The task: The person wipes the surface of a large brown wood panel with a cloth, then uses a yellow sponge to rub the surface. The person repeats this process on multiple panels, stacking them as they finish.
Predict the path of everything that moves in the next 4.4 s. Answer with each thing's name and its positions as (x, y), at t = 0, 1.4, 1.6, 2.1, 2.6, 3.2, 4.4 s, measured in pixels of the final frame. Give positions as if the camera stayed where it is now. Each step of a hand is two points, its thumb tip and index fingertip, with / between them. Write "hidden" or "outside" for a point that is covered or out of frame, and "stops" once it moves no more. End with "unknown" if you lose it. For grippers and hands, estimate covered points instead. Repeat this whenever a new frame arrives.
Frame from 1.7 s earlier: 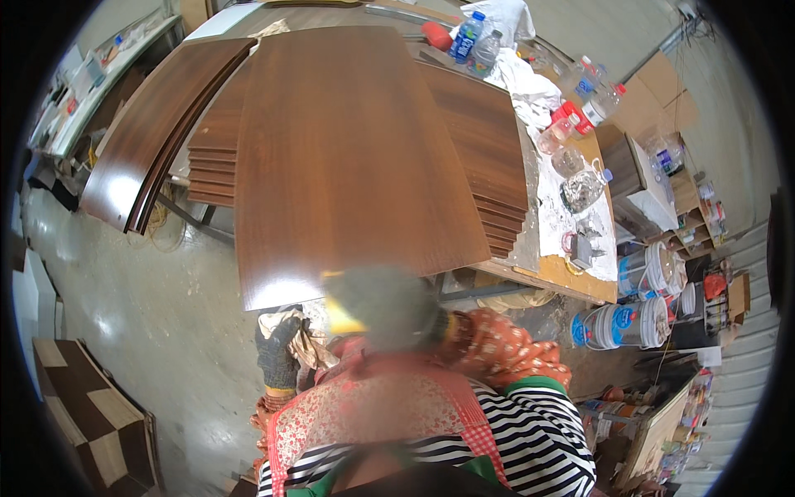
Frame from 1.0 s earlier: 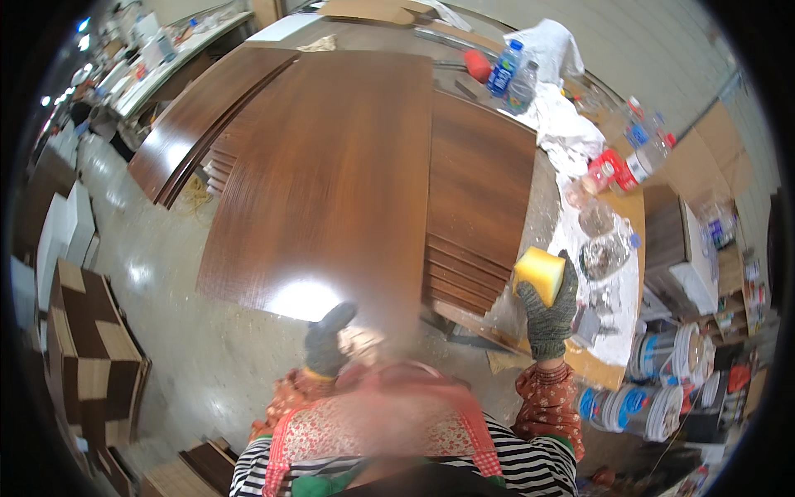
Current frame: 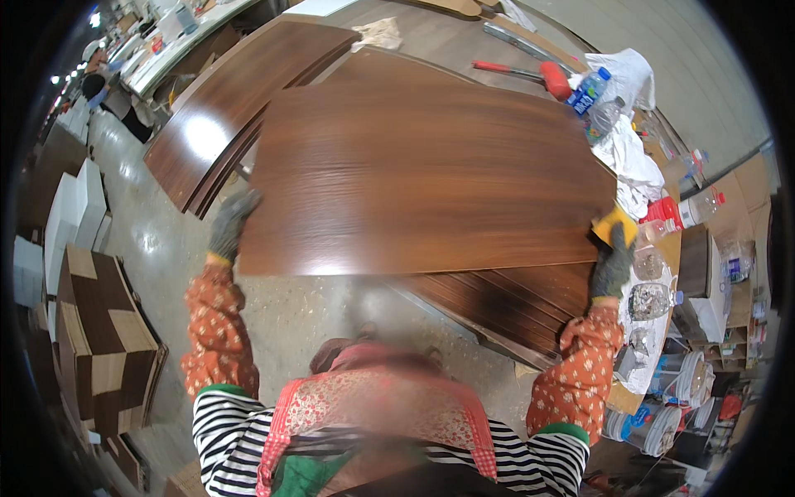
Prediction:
large brown wood panel: (422, 180) (431, 178) (437, 181) (491, 180) (516, 181) (459, 167) (444, 190)
yellow sponge: (614, 226) (384, 264) (532, 269) (493, 254) (532, 248) (645, 284) (628, 287)
stained cream wiping cloth: hidden (291, 235) (196, 210) (274, 204) (256, 173) (212, 177) (369, 237)
left hand: (248, 208)/(256, 193) (301, 201)/(312, 181) (294, 205)/(279, 183) (340, 238)/(361, 201) (328, 225)/(353, 184) (271, 207)/(292, 181) (456, 234)/(452, 216)
right hand: (619, 225)/(619, 217) (378, 275)/(377, 255) (511, 263)/(537, 248) (498, 268)/(519, 241) (545, 257)/(578, 235) (636, 277)/(660, 281) (582, 227)/(590, 208)

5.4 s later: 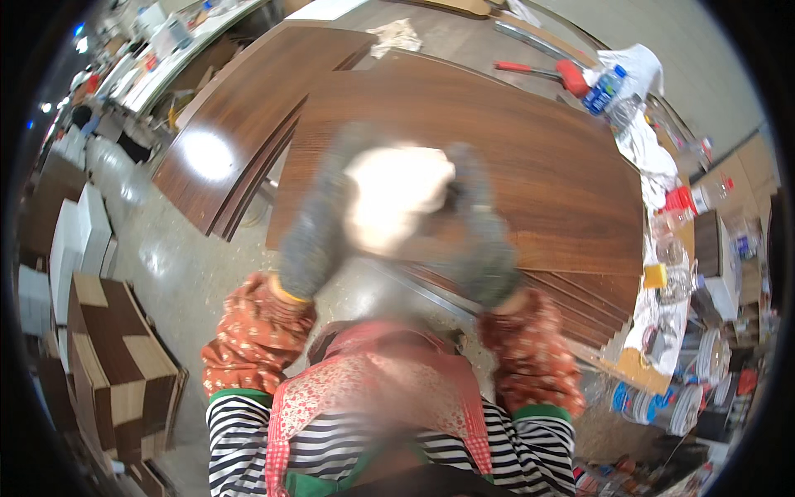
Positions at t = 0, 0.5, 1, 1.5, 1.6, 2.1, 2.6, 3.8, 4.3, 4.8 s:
large brown wood panel: (466, 168) (438, 171) (425, 158) (449, 162) (452, 171) (458, 178) (483, 176) (486, 179) (496, 167) (505, 181)
stained cream wiping cloth: (395, 193) (408, 223) (355, 225) (323, 235) (346, 232) (562, 223) (500, 211) (530, 268) (574, 268) (650, 259)
left hand: (362, 195)/(347, 142) (309, 200)/(290, 166) (312, 200)/(292, 167) (308, 201)/(291, 168) (306, 202)/(292, 168) (290, 203)/(279, 174) (306, 197)/(321, 162) (382, 244)/(429, 229) (374, 231)/(444, 211) (457, 298)/(501, 233)
right hand: (418, 228)/(463, 147) (406, 239)/(415, 200) (362, 237)/(356, 214) (333, 248)/(335, 218) (347, 249)/(350, 215) (551, 224)/(565, 210) (512, 225)/(522, 210) (517, 279)/(531, 256) (595, 264)/(602, 252) (639, 259)/(654, 242)

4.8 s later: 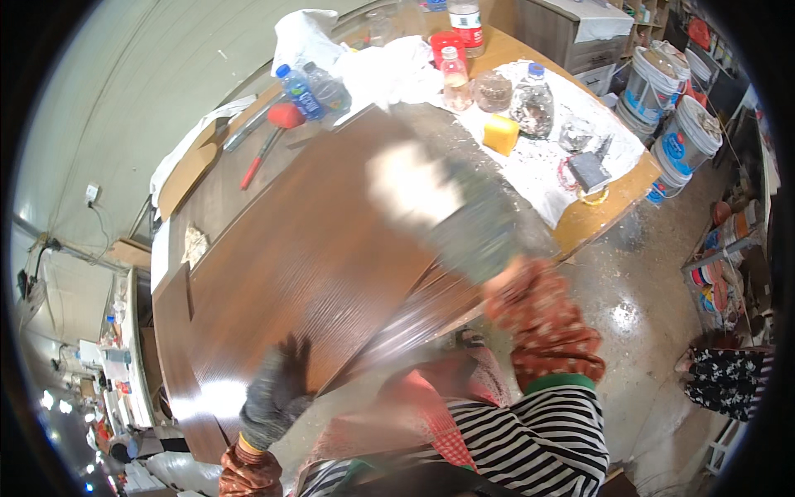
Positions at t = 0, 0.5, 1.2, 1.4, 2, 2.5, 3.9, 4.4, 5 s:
large brown wood panel: (317, 261) (337, 274) stops
stained cream wiping cloth: (414, 184) (269, 273) (224, 292) (224, 294) (224, 290) (224, 295) (231, 292) stops
left hand: (321, 405)/(286, 352) (286, 307)/(272, 283) (243, 310)/(227, 298) (243, 310)/(228, 300) (241, 308)/(226, 298) (244, 307)/(229, 297) (259, 294)/(241, 279) stops
right hand: (400, 206)/(395, 169) (512, 204)/(514, 195) (516, 190)/(522, 185) (517, 208)/(516, 198) (507, 194)/(516, 190) (519, 187)/(519, 184) (416, 306)/(402, 293) (387, 296)/(376, 289) (450, 212)/(461, 198)

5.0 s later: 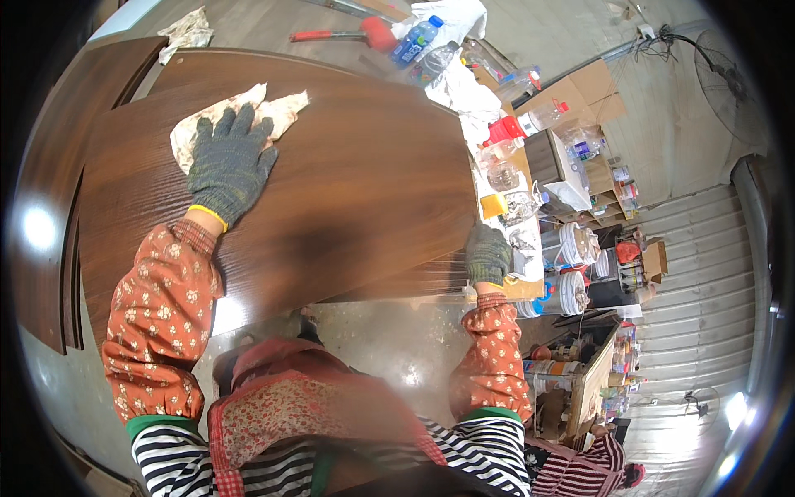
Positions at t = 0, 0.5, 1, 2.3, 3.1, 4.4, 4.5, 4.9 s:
large brown wood panel: (292, 193) (292, 193) (292, 193) (292, 193) (256, 180) (309, 174) (311, 175) (304, 169)
stained cream wiping cloth: (236, 121) (238, 118) (237, 115) (444, 212) (206, 228) (378, 180) (379, 176) (354, 176)
small metal blade: hidden (432, 235) (459, 240) hidden (451, 166) (463, 256) (457, 251) (450, 249)
left hand: (266, 152)/(262, 119) (263, 152)/(261, 120) (254, 150)/(254, 119) (452, 263)/(464, 237) (203, 305)/(214, 256) (374, 235)/(391, 199) (374, 226)/(390, 191) (353, 213)/(350, 171)
right hand: (454, 229)/(462, 226) (457, 238)/(462, 233) (469, 261)/(466, 239) (482, 201)/(482, 190) (460, 187)/(457, 168) (474, 269)/(465, 251) stops

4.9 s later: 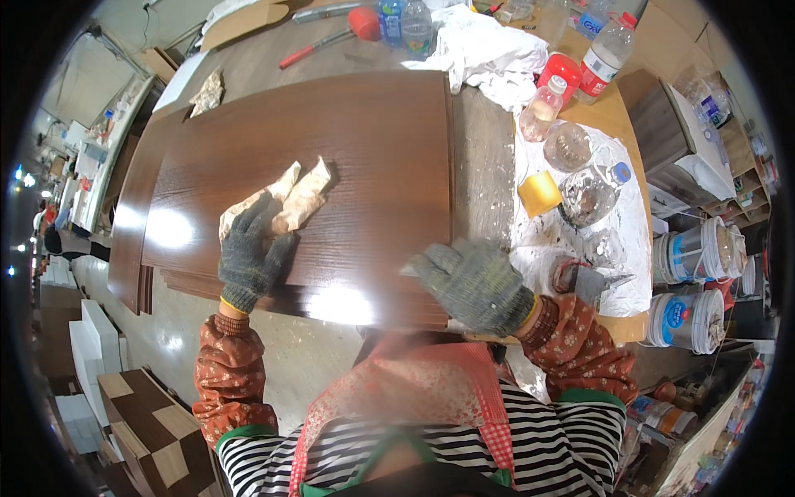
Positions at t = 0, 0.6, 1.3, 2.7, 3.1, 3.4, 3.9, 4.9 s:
yellow sponge: (539, 194) (539, 194) hidden hidden (528, 177) (476, 98) (456, 62) (458, 293)
stained cream wiping cloth: (280, 203) (325, 169) (326, 104) (329, 103) (207, 167) (213, 174) stops
small metal blade: (409, 268) (488, 240) (430, 84) hidden hidden hidden hidden hidden
left hand: (287, 236)/(272, 200) (337, 211)/(334, 169) (355, 121)/(338, 98) (339, 117)/(329, 98) (211, 180)/(198, 172) (220, 193)/(202, 183) (226, 191)/(208, 181) (224, 189)/(208, 178)
right hand: (449, 293)/(435, 267) (499, 262)/(493, 241) (439, 95)/(432, 87) (502, 196)/(513, 166) (516, 184)/(539, 149) (469, 92)/(486, 71) (452, 54)/(452, 46) (457, 314)/(445, 281)

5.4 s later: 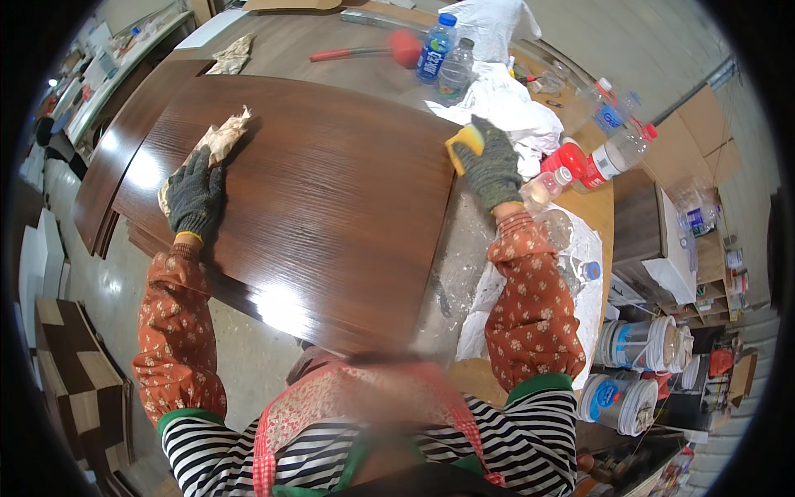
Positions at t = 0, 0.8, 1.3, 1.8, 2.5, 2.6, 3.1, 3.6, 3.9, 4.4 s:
large brown wood panel: (298, 205) (275, 180) (275, 180) (264, 174) (270, 165) (242, 161) (250, 184) (316, 187) (254, 189) (252, 183)
yellow sponge: (465, 147) (532, 201) hidden hidden hidden hidden hidden hidden hidden hidden
stained cream wiping cloth: (211, 152) (437, 210) (297, 84) (158, 150) (131, 194) (140, 195) (134, 212) (175, 200) (423, 205) (509, 222)
left hand: (217, 168)/(204, 149) (455, 255)/(472, 229) (307, 92)/(302, 83) (151, 171)/(152, 153) (134, 224)/(120, 200) (141, 223)/(128, 198) (134, 241)/(123, 222) (181, 252)/(185, 218) (177, 270)/(178, 230) (153, 252)/(140, 221)
right hand: (454, 146)/(474, 120) (524, 202)/(547, 176) (483, 232)/(508, 202) (445, 193)/(473, 183) (456, 184)/(480, 185) (455, 183)/(481, 185) (448, 188)/(468, 178) (169, 256)/(154, 220) (440, 230)/(450, 211) (519, 220)/(548, 207)

